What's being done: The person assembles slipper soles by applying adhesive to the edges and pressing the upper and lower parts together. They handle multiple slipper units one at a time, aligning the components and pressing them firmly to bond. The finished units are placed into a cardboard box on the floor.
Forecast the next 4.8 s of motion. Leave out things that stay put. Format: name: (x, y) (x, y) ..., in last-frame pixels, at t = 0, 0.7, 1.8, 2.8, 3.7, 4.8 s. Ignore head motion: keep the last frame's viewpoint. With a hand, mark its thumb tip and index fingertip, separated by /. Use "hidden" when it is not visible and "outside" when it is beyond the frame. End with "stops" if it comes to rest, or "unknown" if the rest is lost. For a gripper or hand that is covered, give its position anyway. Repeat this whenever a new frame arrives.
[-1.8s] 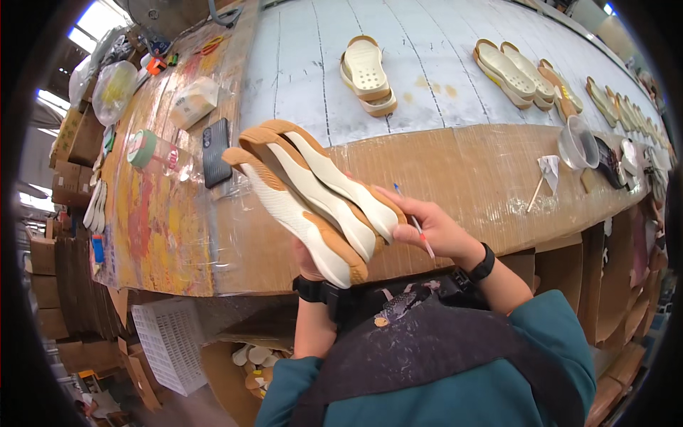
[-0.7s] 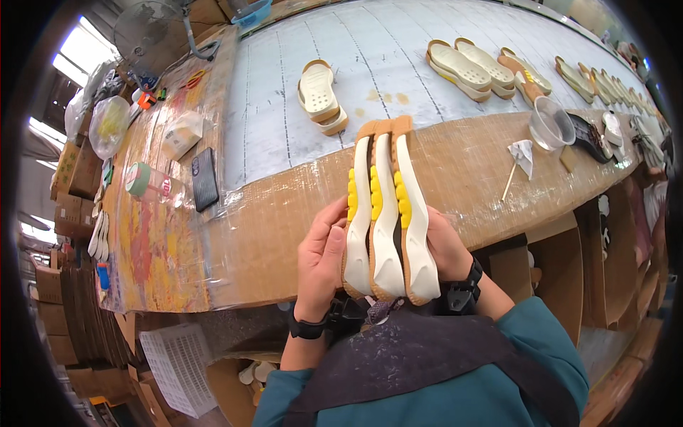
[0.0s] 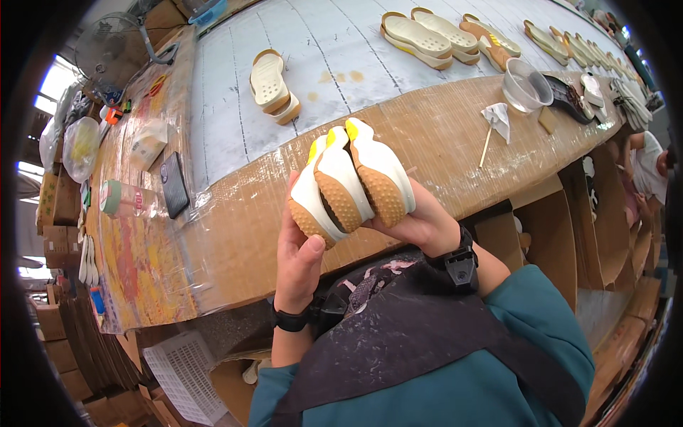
stack of three white and tan soles: (347, 181) (380, 183) (368, 185) (313, 207) (335, 182) (314, 198)
pen refill with blue tip: hidden hidden hidden (420, 211) (405, 181) hidden
thin wooden brush: (486, 146) (486, 146) (486, 146) (486, 146) (486, 146) (505, 114)
left hand: (324, 239)/(299, 176) (369, 280)/(327, 192) (348, 226)/(318, 185) (290, 232)/(316, 208) (299, 190)/(322, 161) (291, 207)/(315, 180)
right hand: (377, 164)/(346, 162) (410, 175)/(380, 171) (392, 179)/(371, 180) (388, 246)/(367, 174) (377, 182)/(388, 123) (508, 99)/(509, 93)

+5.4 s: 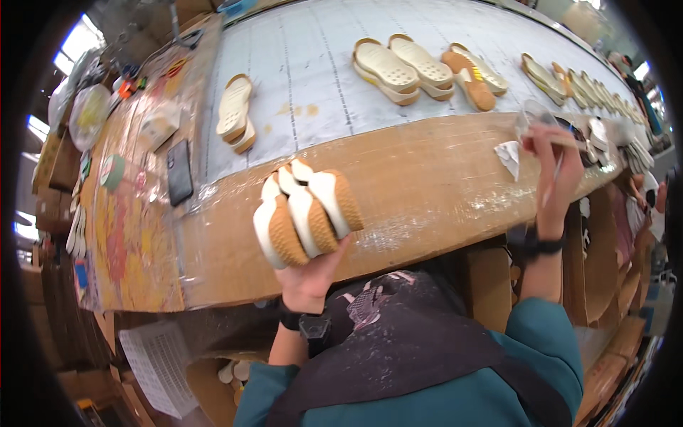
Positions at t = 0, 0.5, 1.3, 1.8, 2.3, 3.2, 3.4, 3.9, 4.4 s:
stack of three white and tan soles: (304, 213) (308, 214) (310, 216) (323, 210) (208, 299) hidden hidden hidden hidden
pen refill with blue tip: (553, 176) (441, 257) (443, 272) (454, 287) (509, 246) hidden hidden (446, 191) (494, 176)
thin wooden brush: (555, 142) (401, 247) (408, 262) (416, 275) (479, 217) (534, 167) (523, 170) (530, 162) (530, 162)
white sole with tan rim: (234, 107) (234, 107) (234, 107) (234, 107) (234, 107) (227, 105) (230, 98) (459, 112) (479, 133)
white sole with tan rim: (243, 132) (243, 132) (243, 132) (243, 132) (243, 132) (237, 125) (245, 113) (417, 74) (435, 145)
left hand: (272, 219)/(301, 193) (273, 220)/(304, 192) (277, 219)/(310, 191) (286, 216)/(315, 189) (176, 293)/(194, 234) (215, 129)/(221, 133) (229, 127)/(238, 126) (414, 215)/(355, 140) (417, 231)/(398, 169)
right hand: (538, 132)/(538, 134) (387, 248)/(399, 238) (389, 260)/(403, 252) (402, 279)/(416, 272) (490, 218)/(500, 203) (533, 172)/(531, 159) (536, 169)/(534, 156) (425, 160)/(418, 131) (471, 152)/(445, 141)

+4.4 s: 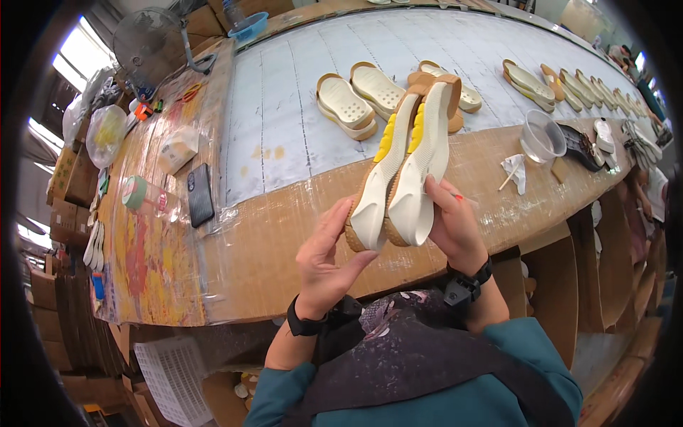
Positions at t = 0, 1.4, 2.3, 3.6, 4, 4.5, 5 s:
pen refill with blue tip: (457, 197) (415, 259) (401, 234) hidden hidden (550, 176) (559, 157)
crumpled white tissue: (515, 171) (515, 171) (515, 171) (515, 171) (519, 166) (524, 182) (534, 182)
white sole with tan rim: (424, 160) (315, 225) (341, 214) (361, 228) (368, 224) (380, 224) (390, 221)
white sole with tan rim: (382, 176) (348, 220) (373, 212) (382, 243) (389, 241) (401, 241) (409, 240)
left hand: (376, 255)/(350, 201) (307, 230)/(332, 210) (335, 223)/(359, 210) (348, 248)/(360, 239) (352, 246)/(367, 236) (365, 245)/(376, 235) (373, 244)/(382, 234)
right hand: (430, 177)/(406, 168) (380, 274)/(377, 213) (360, 256)/(388, 187) (519, 166)/(522, 170) (529, 160)/(533, 164) (537, 170)/(538, 170) (538, 168)/(539, 167)

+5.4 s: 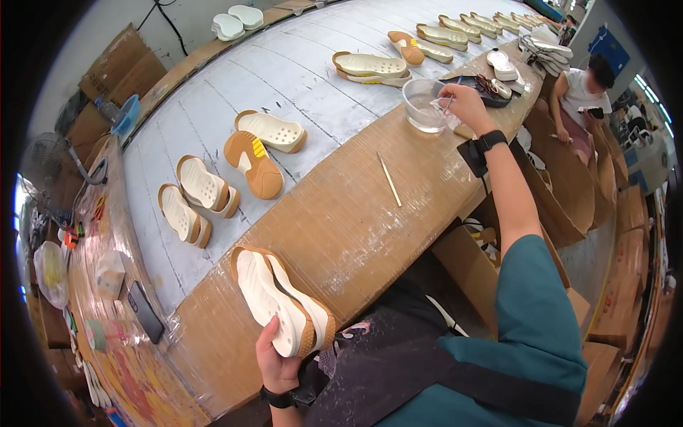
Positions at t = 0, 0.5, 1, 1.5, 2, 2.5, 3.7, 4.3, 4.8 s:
pen refill with blue tip: (447, 106) (431, 152) (350, 334) (353, 341) (380, 338) (397, 344) (385, 328) (383, 323) (398, 334)
crumpled white tissue: (440, 107) (436, 100) (295, 383) (306, 378) (313, 351) (326, 345) (340, 353) (377, 358) (361, 323)
white sole with tan rim: (269, 302) (270, 304) (315, 346) (329, 349) (339, 347) (348, 345) (359, 345) (364, 342) (367, 342)
white sole with tan rim: (302, 301) (302, 303) (358, 386) (372, 395) (380, 398) (386, 399) (394, 397) (400, 396) (403, 398)
left hand: (274, 319)/(282, 299) (266, 321)/(280, 300) (308, 352)/(337, 339) (326, 354)/(354, 344) (338, 352)/(357, 339) (343, 351)/(353, 327) (354, 348)/(364, 325) (357, 347)/(365, 325) (360, 348)/(363, 330)
right hand: (442, 102)/(442, 98) (435, 92)/(434, 84) (338, 361)/(317, 370) (345, 377)/(335, 380) (359, 373)/(348, 382) (371, 377)/(358, 379) (383, 379)/(368, 376) (382, 363)/(364, 360) (386, 375)/(372, 375)

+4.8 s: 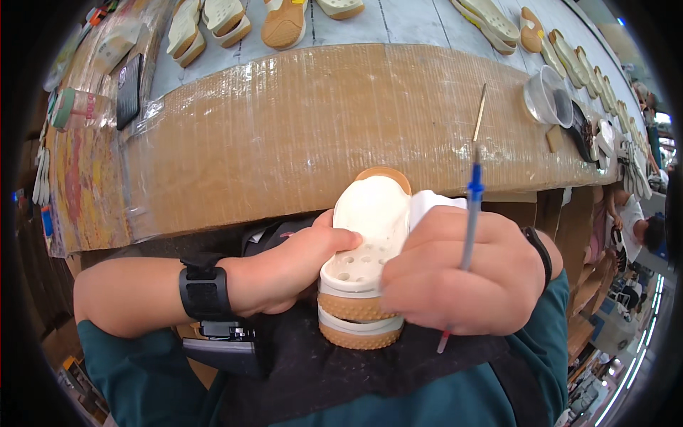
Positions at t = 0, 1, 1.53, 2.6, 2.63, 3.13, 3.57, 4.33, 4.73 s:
pen refill with blue tip: (466, 251) (417, 239) (526, 135) (284, 138) (285, 138) (354, 123) (342, 211) (319, 173) hidden
crumpled white tissue: (429, 206) (429, 194) (509, 132) (513, 127) stops
white sole with tan rim: (365, 238) (357, 234) (320, 176) (143, 179) (143, 178) (164, 148) (193, 110) (231, 130) (526, 194)
white sole with tan rim: (361, 329) (347, 329) (357, 258) (161, 119) (160, 118) (171, 92) (183, 23) (250, 93) (273, 118)
left hand: (360, 239)/(363, 222) (359, 236)/(367, 220) (305, 179)/(321, 156) (183, 172)/(173, 135) (186, 172)/(174, 135) (214, 163)/(179, 133) (249, 156)/(177, 133) (176, 166)/(217, 125) (265, 139)/(246, 108)
right hand: (405, 295)/(397, 286) (400, 300)/(374, 279) (520, 121)/(524, 114) (223, 168)/(263, 60) (224, 169)/(264, 61) (318, 134)/(320, 72) (295, 204)/(305, 199) (280, 157)/(279, 138) (524, 227)/(530, 216)

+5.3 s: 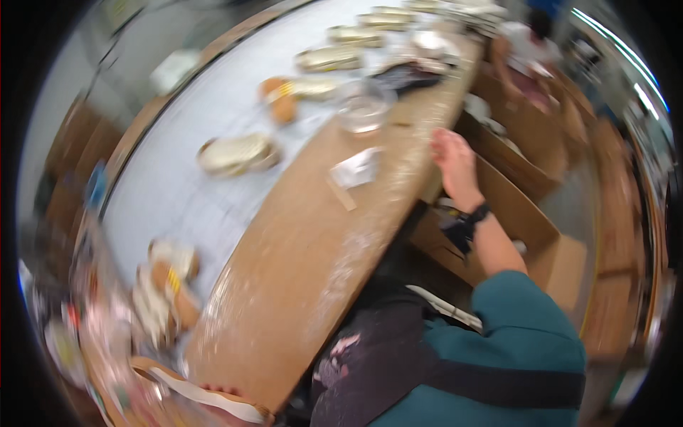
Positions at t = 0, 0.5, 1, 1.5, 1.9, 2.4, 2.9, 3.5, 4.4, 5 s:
pen refill with blue tip: hidden hidden hidden hidden (196, 350) (219, 359) (264, 358) hidden hidden hidden
white sole with tan rim: (201, 393) outside hidden hidden hidden hidden hidden hidden hidden hidden
stacked pair of white and tan soles: (144, 321) (144, 321) (134, 339) (137, 342) (173, 353) (173, 369) (178, 333) (210, 354) (214, 348) (237, 329)
white sole with tan and yellow tread: (176, 292) (176, 292) (150, 324) (146, 305) (156, 352) (169, 364) (200, 352) (220, 344) (221, 326) (235, 313)
right hand: (447, 135)/(440, 133) (256, 226)/(248, 211) (187, 333)/(169, 308) (158, 298)/(161, 274) (204, 375)/(175, 330) (236, 391)/(194, 346) (234, 357)/(220, 344) (229, 322)/(216, 327) (225, 315)/(216, 321) (173, 295)/(172, 284)

